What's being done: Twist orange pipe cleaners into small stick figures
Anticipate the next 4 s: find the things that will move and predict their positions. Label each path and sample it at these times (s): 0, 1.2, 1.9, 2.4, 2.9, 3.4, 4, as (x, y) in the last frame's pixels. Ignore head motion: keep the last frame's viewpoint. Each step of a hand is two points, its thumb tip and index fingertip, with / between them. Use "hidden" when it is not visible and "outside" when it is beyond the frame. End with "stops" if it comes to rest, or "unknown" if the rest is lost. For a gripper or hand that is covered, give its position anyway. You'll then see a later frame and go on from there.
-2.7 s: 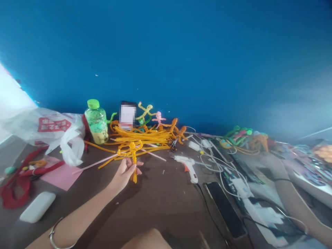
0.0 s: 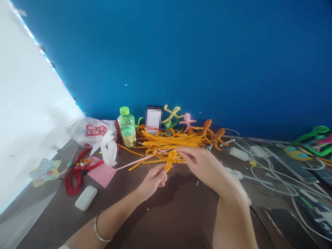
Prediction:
right hand: (184, 152)/(174, 150) (184, 155)/(175, 153) (178, 154)/(178, 156) (176, 154)/(178, 156) (177, 154)/(179, 160) (181, 154)/(183, 162) (182, 161)/(179, 161)

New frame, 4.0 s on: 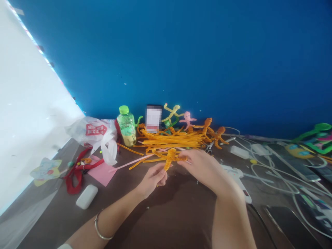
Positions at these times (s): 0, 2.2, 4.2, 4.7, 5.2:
orange pipe cleaner stick figure: (170, 158) (155, 152) (153, 151) (156, 152) (158, 149)
left hand: (166, 170)/(172, 166) (156, 160)/(159, 153) (156, 159)/(157, 153) (160, 163)/(162, 162) (160, 163)/(164, 158)

